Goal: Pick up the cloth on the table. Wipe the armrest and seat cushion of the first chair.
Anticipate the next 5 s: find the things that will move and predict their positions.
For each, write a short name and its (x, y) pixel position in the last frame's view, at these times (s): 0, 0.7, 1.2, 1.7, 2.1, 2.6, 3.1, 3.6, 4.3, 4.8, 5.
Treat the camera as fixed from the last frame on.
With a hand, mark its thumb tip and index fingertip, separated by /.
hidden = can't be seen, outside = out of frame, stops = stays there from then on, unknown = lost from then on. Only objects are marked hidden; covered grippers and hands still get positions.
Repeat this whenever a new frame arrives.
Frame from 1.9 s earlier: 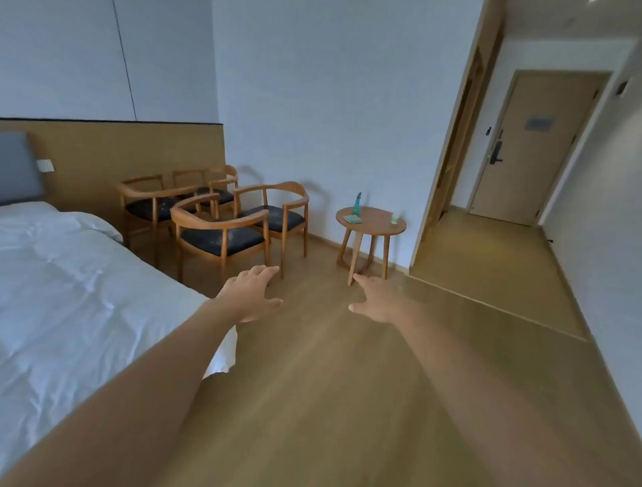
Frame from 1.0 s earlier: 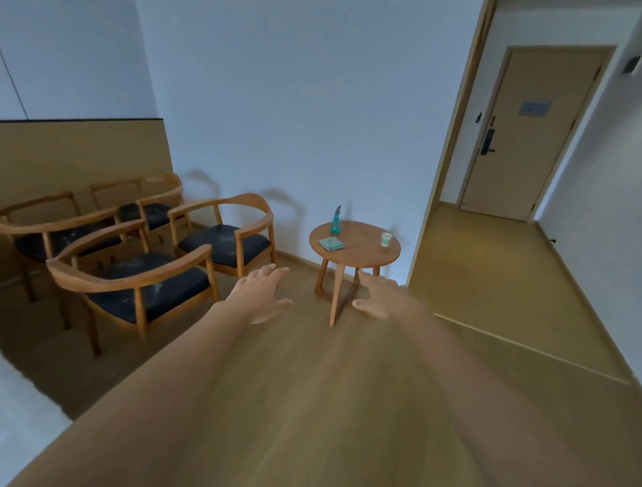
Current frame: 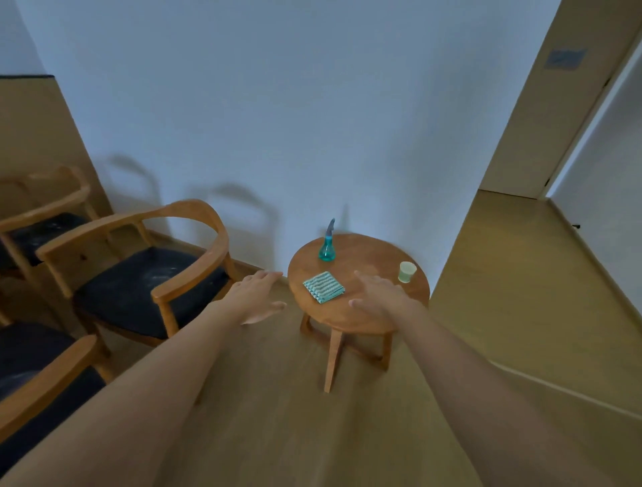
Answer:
green and white striped cloth: (324, 287) (324, 287) (324, 287) (325, 280) (305, 266) (279, 237) (234, 252) (139, 302) (50, 332) (58, 316) (70, 313)
left hand: (286, 302)/(282, 267) (290, 258)/(288, 247) (285, 285)/(279, 279) (283, 288)/(277, 283) (277, 264)/(272, 260) (247, 248)/(236, 245) (193, 284)/(170, 283) (63, 372)/(27, 373) outside outside outside
right hand: (349, 299)/(354, 267) (323, 265)/(330, 255) (302, 290)/(316, 277) (312, 284)/(317, 279) (304, 262)/(304, 264) (277, 238)/(275, 238) (222, 252)/(223, 258) (119, 304)/(115, 308) (34, 331)/(33, 330) (55, 310)/(62, 307) (73, 305)/(79, 303)

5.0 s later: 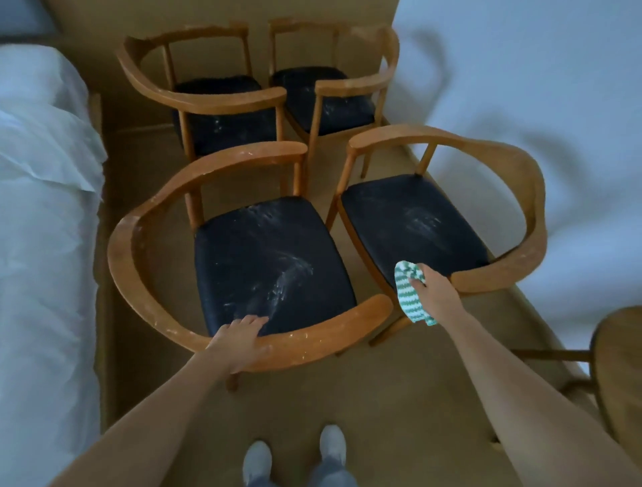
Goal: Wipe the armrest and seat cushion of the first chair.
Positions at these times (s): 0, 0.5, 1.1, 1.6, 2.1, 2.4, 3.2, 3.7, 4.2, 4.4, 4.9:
green and white striped cloth: (412, 293) (363, 316) (344, 328) (373, 309) (282, 345) (315, 336) (274, 352) (201, 344) (309, 331) (309, 330) (374, 309)
left hand: (271, 340)/(268, 310) (278, 356)/(276, 318) (264, 360)/(263, 318) (251, 365)/(248, 316) (220, 356)/(227, 314) (193, 347)/(210, 306) (145, 353)/(164, 307) (151, 350)/(165, 309) (179, 354)/(192, 317) (199, 344)/(206, 323) (234, 322)/(243, 301)
right hand: (411, 277)/(410, 269) (334, 335)/(348, 308) (312, 346)/(329, 321) (362, 313)/(371, 294) (258, 356)/(266, 332) (295, 345)/(319, 318) (263, 360)/(271, 334) (170, 349)/(186, 332) (291, 335)/(306, 315) (287, 329)/(296, 330) (367, 296)/(373, 296)

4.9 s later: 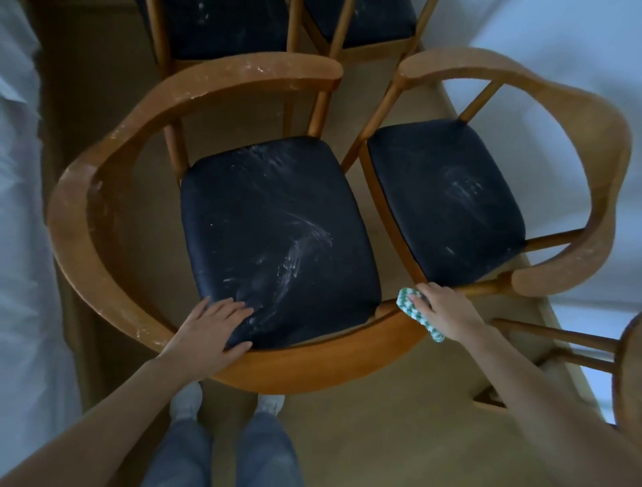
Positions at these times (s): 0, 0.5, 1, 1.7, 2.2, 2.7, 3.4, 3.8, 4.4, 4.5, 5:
green and white striped cloth: (419, 312) (365, 332) (340, 341) (280, 357) (323, 346) (333, 346) (413, 349) (428, 324) (337, 384) (358, 371) (342, 379)
left hand: (251, 341)/(256, 296) (237, 339)/(241, 301) (213, 345)/(223, 307) (171, 341)/(187, 306) (174, 350)/(194, 313) (239, 357)/(255, 320) (313, 370)/(311, 330) (307, 366)/(316, 333) (282, 362)/(302, 340) (278, 361)/(301, 342) (272, 362)/(294, 340)
right hand: (412, 295)/(415, 291) (341, 340)/(338, 323) (304, 347)/(310, 331) (232, 362)/(252, 339) (297, 347)/(301, 332) (309, 350)/(313, 330) (420, 336)/(417, 333) (433, 307)/(442, 296) (343, 368)/(375, 378) (364, 354)/(393, 365) (338, 370)/(372, 377)

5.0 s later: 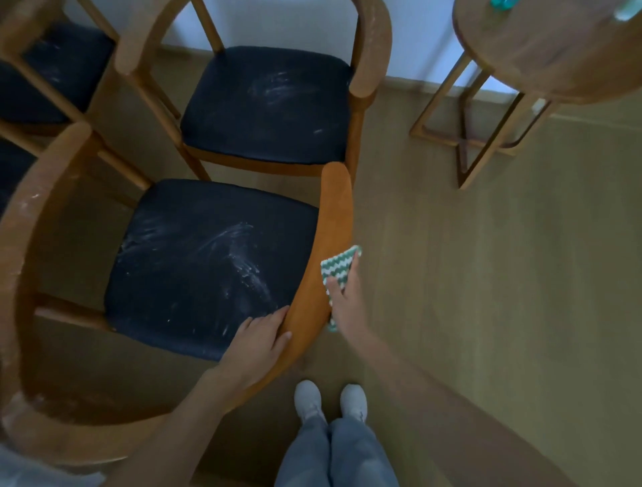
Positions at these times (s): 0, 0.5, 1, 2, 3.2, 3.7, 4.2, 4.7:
green and white striped cloth: (339, 276) (345, 217) (341, 268) (291, 366) (244, 383) (151, 434) (199, 408) (58, 444)
left hand: (291, 326)/(290, 298) (295, 325)/(292, 300) (295, 325)/(291, 300) (253, 365)/(273, 339) (140, 353)/(173, 328) (87, 375)/(128, 352) (78, 351)/(119, 332) (15, 346)/(62, 336)
right hand: (328, 275)/(354, 251) (338, 213)/(357, 190) (331, 266)/(357, 242) (280, 357)/(321, 339) (224, 390)/(253, 367) (133, 433)/(169, 402) (169, 413)/(204, 387) (42, 418)/(92, 422)

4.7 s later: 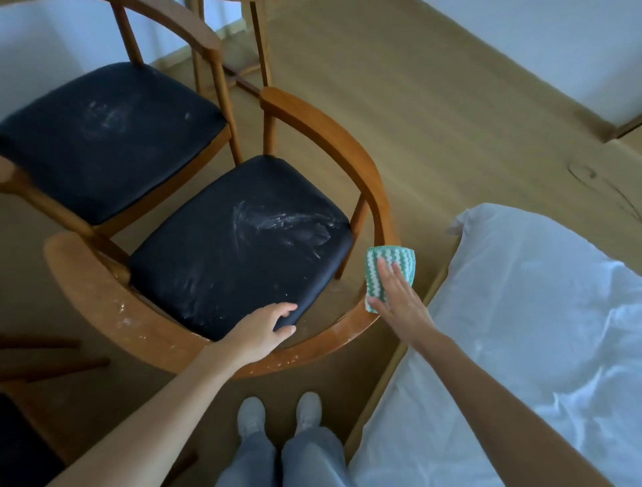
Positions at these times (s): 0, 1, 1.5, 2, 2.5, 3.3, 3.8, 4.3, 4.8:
green and white striped cloth: (388, 276) (376, 295) (368, 303) (380, 217) (368, 276) (360, 292) (377, 250) (314, 340) (299, 348)
left hand: (296, 321)/(299, 298) (298, 324)/(300, 303) (299, 324)/(299, 303) (316, 312)/(316, 291) (294, 313)/(293, 295) (291, 312)/(290, 294) (291, 310)/(290, 292) (267, 318)/(269, 296) (261, 329)/(264, 305)
right hand: (365, 293)/(383, 255) (354, 298)/(371, 268) (347, 312)/(356, 280) (367, 228)/(363, 205) (348, 290)/(348, 289) (333, 311)/(343, 309) (370, 270)/(362, 264) (290, 348)/(299, 342) (275, 358)/(287, 349)

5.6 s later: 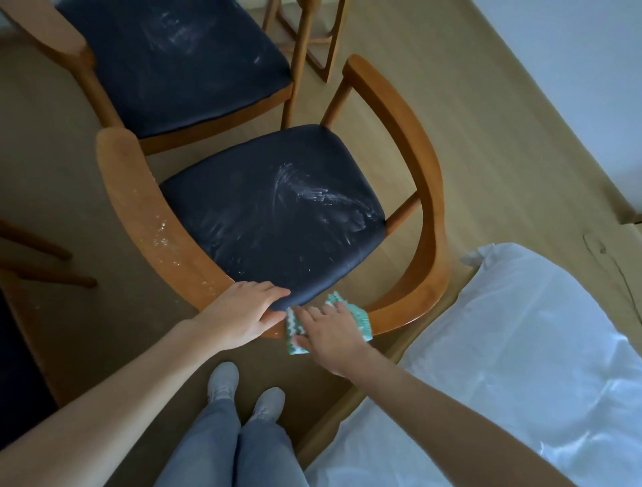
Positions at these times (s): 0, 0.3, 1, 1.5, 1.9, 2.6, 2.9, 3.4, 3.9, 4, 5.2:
green and white striped cloth: (325, 324) (333, 325) (413, 322) (448, 252) (445, 300) (459, 291) (442, 252) (441, 304) (446, 290) (444, 299) (301, 346)
left hand: (288, 308)/(293, 282) (282, 301)/(288, 276) (381, 304)/(375, 279) (446, 286)/(443, 257) (450, 288)/(446, 261) (448, 277)/(454, 250) (448, 280)/(456, 253) (442, 290)/(452, 260) (417, 309)/(420, 279) (408, 313)/(413, 283) (333, 310)/(348, 285)
right hand: (290, 331)/(293, 303) (307, 339)/(304, 303) (384, 331)/(418, 313) (454, 251)/(455, 238) (459, 303)/(434, 285) (463, 293)/(455, 277) (461, 246)/(445, 240) (442, 303)/(445, 288) (459, 286)/(444, 275) (453, 297)/(441, 286) (303, 333)/(308, 335)

